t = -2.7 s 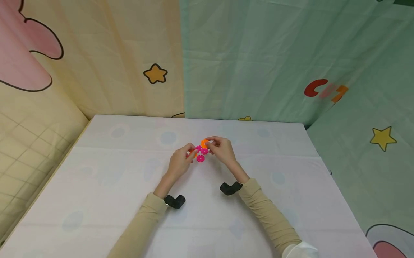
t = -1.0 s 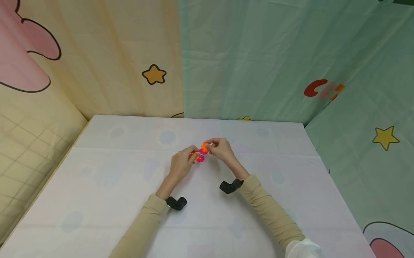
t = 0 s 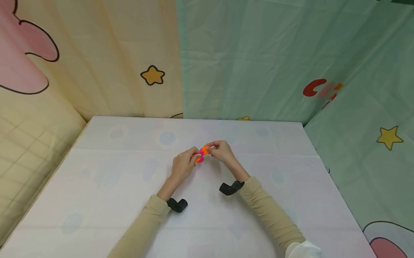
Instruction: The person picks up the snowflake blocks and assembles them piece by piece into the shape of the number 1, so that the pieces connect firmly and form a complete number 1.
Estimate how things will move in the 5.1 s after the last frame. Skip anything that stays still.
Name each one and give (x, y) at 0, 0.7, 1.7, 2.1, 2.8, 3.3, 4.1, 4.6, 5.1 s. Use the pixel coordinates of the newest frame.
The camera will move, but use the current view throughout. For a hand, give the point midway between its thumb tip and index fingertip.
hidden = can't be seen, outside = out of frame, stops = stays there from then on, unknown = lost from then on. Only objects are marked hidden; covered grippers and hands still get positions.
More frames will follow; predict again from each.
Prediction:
orange and pink snowflake block chain: (197, 158) (192, 156) (187, 153) (188, 154) (189, 153) (189, 155) stops
orange snowflake block: (206, 150) (204, 148) (196, 144) (197, 143) (198, 145) (199, 148) stops
pink snowflake block: (203, 152) (203, 152) (203, 152) (203, 152) (203, 151) (205, 150) (206, 148) (209, 144) (207, 144)
left hand: (199, 156) (198, 153) (193, 148) (194, 146) (194, 148) (195, 151) stops

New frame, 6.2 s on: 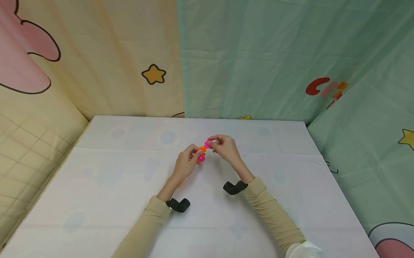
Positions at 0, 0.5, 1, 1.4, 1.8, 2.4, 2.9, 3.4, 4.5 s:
orange and pink snowflake block chain: (197, 159) (195, 155) (195, 154) (194, 154) (194, 154) (193, 152) (187, 147) stops
orange snowflake block: (202, 150) (203, 149) (203, 149) (202, 149) (202, 148) (198, 148) (192, 142) stops
pink snowflake block: (208, 145) (207, 145) (207, 145) (207, 145) (206, 144) (204, 143) (197, 137) (195, 137) (197, 141)
left hand: (200, 153) (201, 152) (201, 151) (201, 152) (200, 148) (199, 148) (194, 141) stops
right hand: (207, 142) (206, 143) (206, 143) (205, 142) (206, 141) (206, 141) (207, 146) (202, 152) (201, 158)

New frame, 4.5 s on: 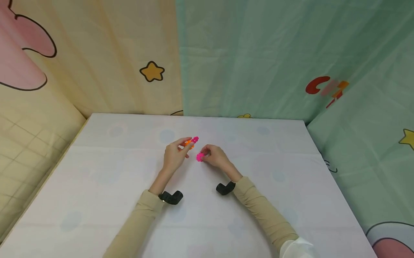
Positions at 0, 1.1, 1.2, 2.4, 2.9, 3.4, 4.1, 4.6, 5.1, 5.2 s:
orange and pink snowflake block chain: (186, 146) (190, 151) (190, 151) (197, 156) (198, 156) (198, 155) (196, 163) (201, 155) (205, 155) (206, 155)
orange snowflake block: (190, 143) (194, 150) (194, 151) (200, 154) (201, 153) (200, 153) (203, 149) (209, 143) (212, 143) (213, 143)
pink snowflake block: (195, 140) (198, 143) (198, 143) (204, 146) (205, 146) (204, 145) (206, 143) (213, 138) (216, 137) (217, 138)
pink snowflake block: (200, 157) (210, 143) (210, 143) (208, 143) (208, 142) (207, 142) (209, 138) (217, 133) stops
left hand: (191, 141) (195, 144) (195, 144) (201, 149) (202, 149) (201, 148) (201, 144) (196, 151) (201, 161) (202, 161)
right hand: (200, 157) (208, 142) (209, 141) (207, 139) (207, 139) (205, 140) (208, 136) (216, 132) (220, 131) (220, 131)

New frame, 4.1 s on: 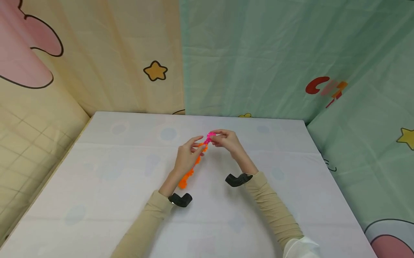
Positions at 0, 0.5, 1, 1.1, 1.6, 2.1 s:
orange and pink snowflake block chain: (197, 161) (202, 153) (207, 153) (208, 153) (209, 155) (208, 157)
orange snowflake block: (204, 147) (210, 142) (214, 141) (214, 142) (213, 144) (211, 145)
pink snowflake block: (208, 141) (214, 137) (218, 135) (218, 136) (216, 138) (213, 140)
pink snowflake block: (211, 135) (219, 132) (221, 131) (221, 132) (219, 133) (214, 136)
left hand: (203, 142) (198, 148) (202, 159) (204, 159) (205, 161) (205, 163)
right hand: (209, 135) (217, 130) (221, 130) (221, 130) (219, 132) (214, 134)

